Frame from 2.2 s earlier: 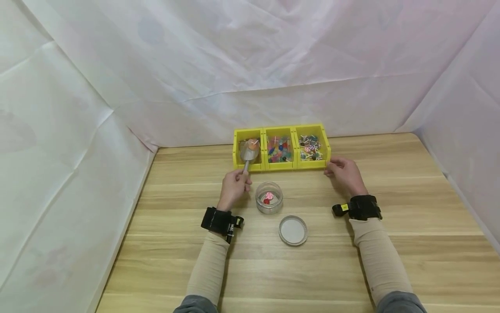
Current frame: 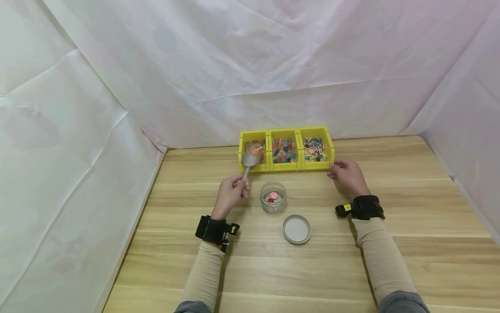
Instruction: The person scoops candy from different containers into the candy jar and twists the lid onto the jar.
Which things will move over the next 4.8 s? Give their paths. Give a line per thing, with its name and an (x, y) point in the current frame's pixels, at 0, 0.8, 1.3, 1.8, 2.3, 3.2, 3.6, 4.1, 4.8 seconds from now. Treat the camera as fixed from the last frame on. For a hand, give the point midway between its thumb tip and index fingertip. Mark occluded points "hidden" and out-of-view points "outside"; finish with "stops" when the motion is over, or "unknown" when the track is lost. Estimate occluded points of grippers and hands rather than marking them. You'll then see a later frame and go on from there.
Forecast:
metal candy scoop: (249, 163) (250, 166) (248, 169) (245, 172) (245, 174) (247, 179) (251, 180) stops
orange wrapped candy: (255, 151) (257, 154) (256, 157) (255, 159) (255, 161) (259, 167) (263, 169) (266, 171) (266, 177)
left hand: (246, 178) (245, 183) (243, 187) (239, 191) (238, 193) (237, 198) (239, 200) stops

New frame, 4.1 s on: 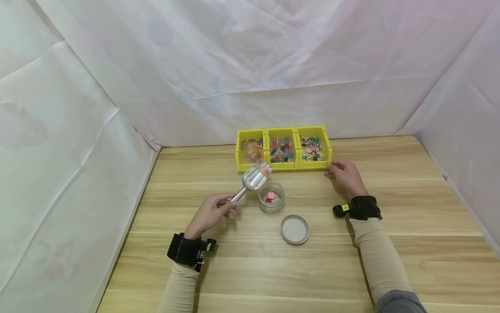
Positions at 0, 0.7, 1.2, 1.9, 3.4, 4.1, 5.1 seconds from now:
metal candy scoop: (252, 182) (251, 183) (252, 184) (253, 185) (262, 188) stops
orange wrapped candy: (264, 171) (264, 176) (261, 183) (255, 189) (260, 191) (262, 193) hidden

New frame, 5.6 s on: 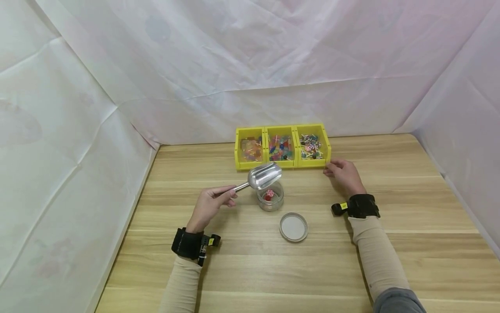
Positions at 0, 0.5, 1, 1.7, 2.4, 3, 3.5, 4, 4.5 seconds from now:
metal candy scoop: (258, 179) (250, 171) (243, 164) (247, 158) stops
left hand: (234, 191) (229, 187) (227, 181) (233, 173) (240, 166) (242, 169) (244, 178) (247, 186) (254, 190)
right hand: (329, 162) (329, 162) (329, 162) (329, 163) (329, 162) (329, 163) (329, 163) (330, 165) (327, 174)

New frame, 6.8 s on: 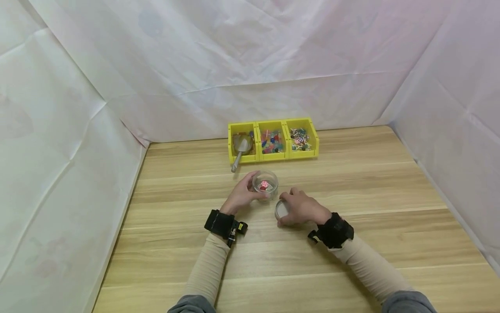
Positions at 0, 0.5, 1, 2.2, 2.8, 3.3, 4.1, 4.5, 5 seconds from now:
round silver jar lid: (285, 210) (291, 194) (296, 172) (269, 175) (265, 180) stops
right hand: (280, 212) (287, 192) (294, 169) (274, 180) (268, 180) stops

